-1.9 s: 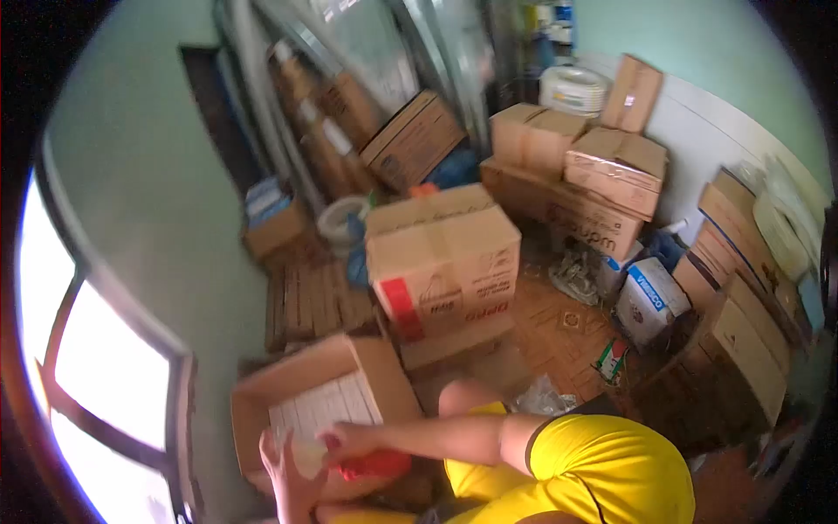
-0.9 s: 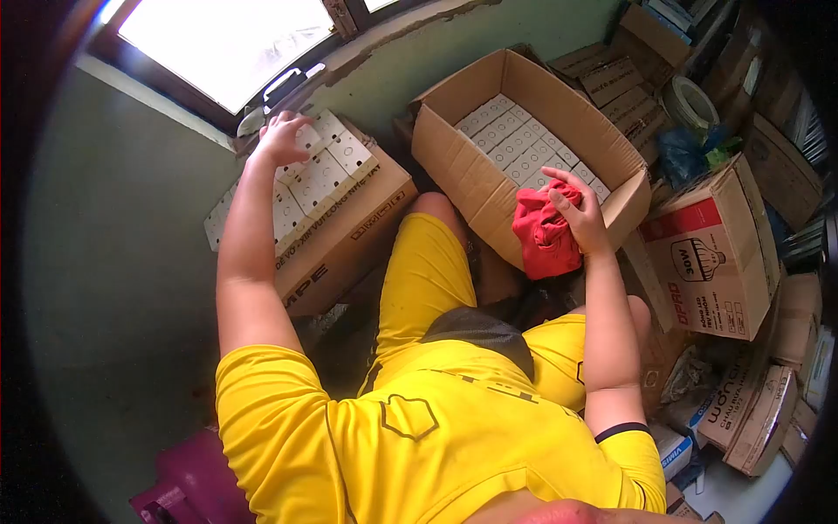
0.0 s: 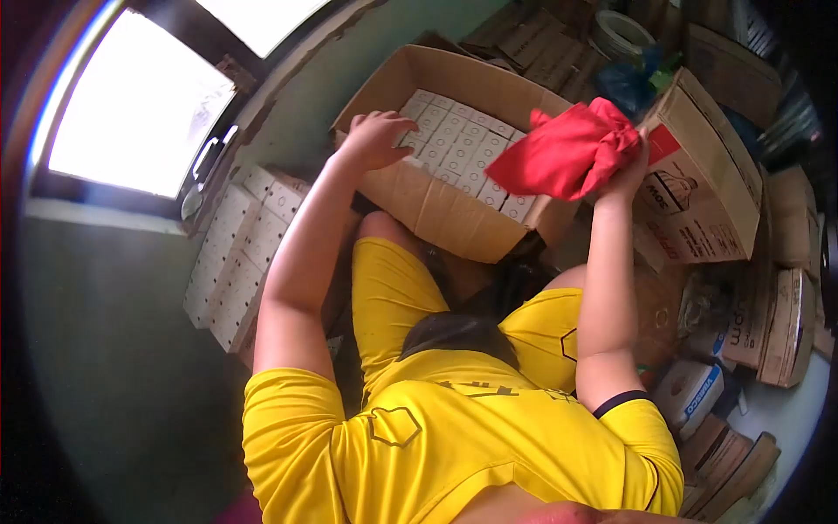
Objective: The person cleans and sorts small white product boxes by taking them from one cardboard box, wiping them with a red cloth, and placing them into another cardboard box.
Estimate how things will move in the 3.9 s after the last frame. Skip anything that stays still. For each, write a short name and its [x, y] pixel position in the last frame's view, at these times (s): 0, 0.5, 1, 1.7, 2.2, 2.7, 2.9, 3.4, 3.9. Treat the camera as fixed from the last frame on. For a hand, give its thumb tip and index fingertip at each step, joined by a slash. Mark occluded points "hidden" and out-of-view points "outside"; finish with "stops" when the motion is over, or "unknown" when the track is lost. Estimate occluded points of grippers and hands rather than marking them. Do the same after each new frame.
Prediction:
red cloth: [571, 152] [593, 141] [515, 158] [533, 177] [555, 187] [569, 192] [550, 175] [541, 205] [551, 215]
small white box: hidden [436, 144] [494, 101] [506, 145] [526, 140] [527, 144] [513, 143] [499, 144] [510, 193]
left hand: [406, 151]/[408, 128] [433, 132]/[425, 133] [454, 111]/[496, 110] [512, 158]/[528, 156] [533, 153]/[542, 147] [540, 159]/[542, 147] [519, 156]/[527, 146] [503, 128]/[508, 129] [521, 193]/[522, 136]
right hand: [639, 130]/[608, 110] [651, 135]/[635, 116] [529, 169]/[543, 116] [563, 140]/[555, 130] [553, 167]/[578, 148] [556, 167]/[588, 158] [522, 171]/[560, 140] [529, 180]/[556, 135] [548, 183]/[521, 157]

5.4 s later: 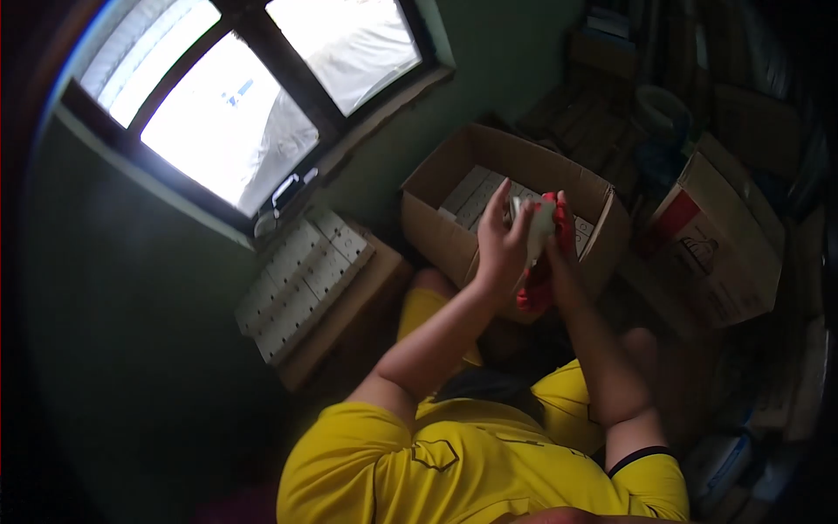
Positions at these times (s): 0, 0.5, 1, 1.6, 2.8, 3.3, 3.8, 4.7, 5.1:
red cloth: [545, 259] [537, 257] [550, 281] [540, 272] [571, 261] [570, 266] [600, 241] [591, 240] [591, 244]
small white box: [534, 229] [539, 246] [541, 258] [500, 242] [326, 220] stops
small white box: hidden hidden hidden hidden [450, 213] [493, 186] [559, 204] [520, 206] [534, 225]
left hand: [534, 209]/[520, 186] [541, 247]/[543, 236] [529, 248]/[529, 217] [493, 272]/[512, 212] [450, 212]/[448, 200] [478, 181]/[485, 185] [572, 244]/[593, 238] [513, 204]/[532, 198] [543, 228]/[566, 226]
right hand: [557, 231]/[564, 198] [541, 250]/[540, 214] [579, 239]/[550, 229] [570, 222]/[554, 224] [601, 262]/[597, 242] [580, 265]/[584, 250] [581, 258]/[604, 230] [600, 235]/[608, 213] [588, 236]/[596, 224]

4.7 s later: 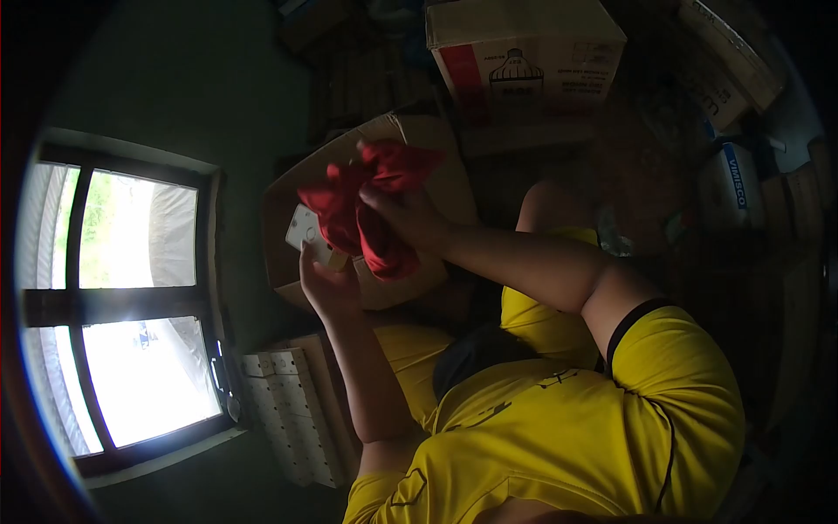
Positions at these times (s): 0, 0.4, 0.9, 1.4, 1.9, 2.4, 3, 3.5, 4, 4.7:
red cloth: [367, 203] [370, 206] [366, 186] [355, 201] [355, 214] [372, 227] [375, 243] [372, 272] [347, 253] [358, 228]
small white box: [312, 236] [331, 238] [356, 233] [348, 232] [325, 229] [364, 265] [338, 254] [334, 273] [345, 233] hidden
left hand: [303, 243]/[315, 218] [336, 234]/[357, 205] [349, 232]/[370, 204] [346, 229]/[346, 210] [305, 237]/[305, 221] [294, 252]/[294, 246] [307, 266]/[323, 244] [302, 275]/[322, 259] [340, 259]/[345, 241] [326, 255]/[354, 222]
right hand: [364, 194]/[360, 164] [355, 207]/[359, 185] [380, 167]/[377, 156] [353, 209]/[348, 186] [351, 234]/[347, 203] [371, 259]/[351, 225] [352, 232]/[351, 216] [359, 286]/[356, 258] [367, 293]/[350, 234] [359, 263]/[345, 227]

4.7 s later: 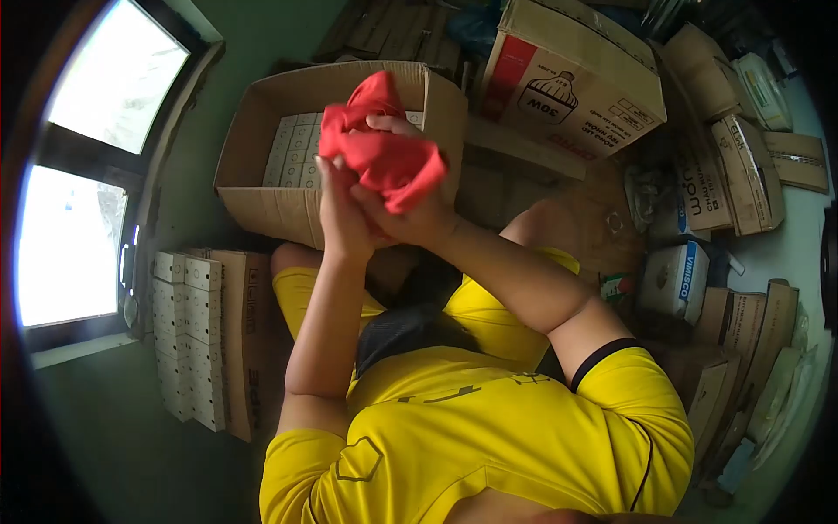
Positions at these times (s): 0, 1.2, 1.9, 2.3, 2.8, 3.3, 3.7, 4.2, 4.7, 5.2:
red cloth: [380, 147] [422, 163] [353, 163] [349, 169] [360, 165] [379, 154] [469, 83] [502, 97] [516, 109] [513, 109]
small white box: hidden [370, 159] [175, 374] [191, 423] [190, 419] [202, 413] stops
left hand: [316, 163]/[359, 142] [366, 186]/[318, 153] [170, 381]/[153, 381] [184, 418]/[180, 432] [186, 408]/[179, 428] [183, 393]/[170, 419] [321, 197]/[313, 178] [394, 206]/[401, 201] [384, 218]/[383, 212] [394, 212]/[383, 204]
right hand: [359, 184]/[368, 138] [396, 129]/[409, 115] [365, 86]/[338, 95] [357, 92]/[331, 107] [366, 91]/[339, 107] [403, 78]/[384, 82] [495, 47]/[492, 45] [544, 68]/[540, 63] [552, 83]/[544, 78] [550, 82]/[542, 78]

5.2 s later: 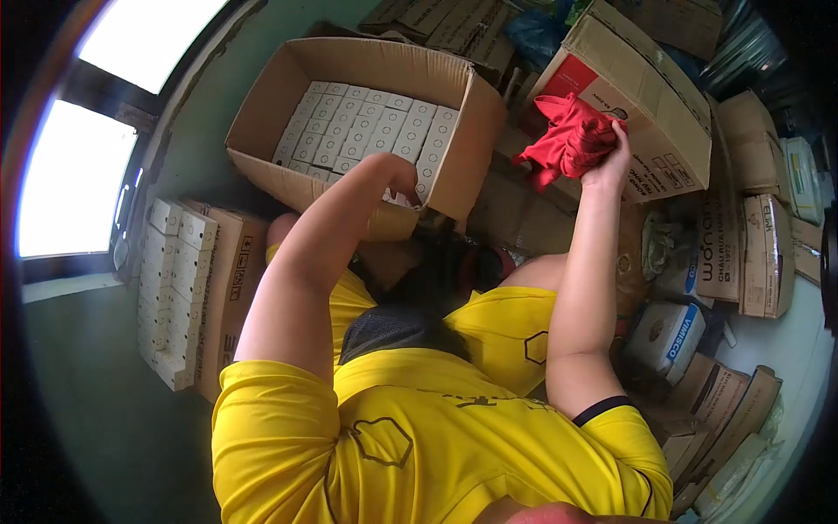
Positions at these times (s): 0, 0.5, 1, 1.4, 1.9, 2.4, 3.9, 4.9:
red cloth: [570, 138] [563, 122] [391, 216] [424, 180] [436, 154] [427, 168] [423, 163] [372, 173]
small white box: [399, 198] [384, 159] [414, 124] [412, 141] [421, 209] [433, 122] [382, 140] [165, 359]
left hand: [414, 210]/[404, 197] [337, 149]/[359, 140] [365, 182]/[407, 168] [406, 217]/[420, 189] [397, 231]/[407, 220] [405, 175]/[422, 147] [354, 222]/[332, 180] [184, 368]/[167, 367]
right hand: [616, 122]/[608, 114] [635, 128]/[593, 94] [423, 202]/[461, 111] [417, 175]/[452, 117] [459, 138]/[428, 123] [436, 145]/[433, 115] [403, 106]/[373, 105] [382, 110]/[354, 118]

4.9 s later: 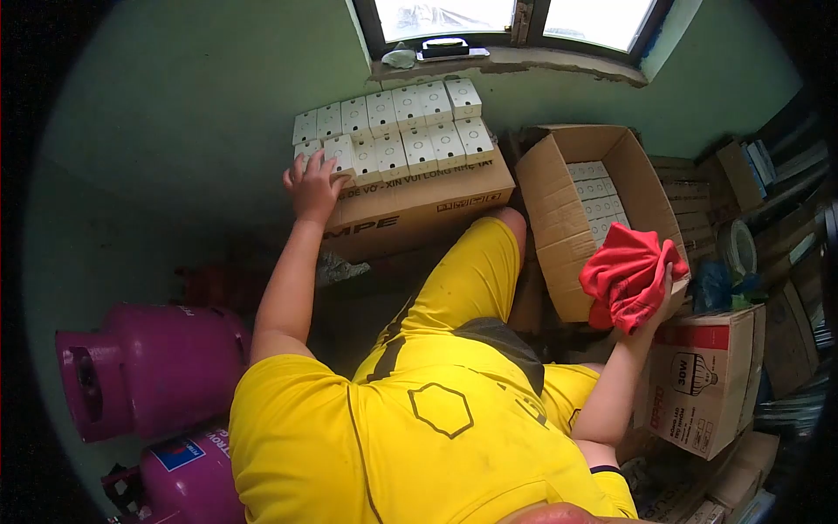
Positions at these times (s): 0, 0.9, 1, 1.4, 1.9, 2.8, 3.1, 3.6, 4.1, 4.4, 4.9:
red cloth: [631, 275] [628, 281] [628, 280] [628, 282] [625, 282] [637, 295] [650, 310] [632, 327] [649, 321] [648, 314] [653, 306]
small white box: [339, 156] [331, 154] [330, 154] [331, 154] [332, 159] [364, 157] stops
left hand: [342, 181]/[332, 161] [341, 174]/[344, 164] [339, 174]/[343, 163] [343, 176]/[334, 145] [336, 173]/[327, 150] [364, 155]/[334, 111] [557, 203]/[569, 174] [588, 308]/[582, 302] [586, 298]/[581, 295] [588, 310]/[584, 309] [590, 317]/[588, 318]
right hand: [672, 263]/[651, 244] [675, 270]/[659, 250] [674, 270]/[658, 249] [676, 274]/[657, 253] [673, 270]/[653, 250] [679, 292]/[664, 268] [667, 301]/[680, 290] [633, 330]/[640, 315] [652, 325]/[663, 317] [651, 319]/[661, 308] [657, 309]/[666, 301]

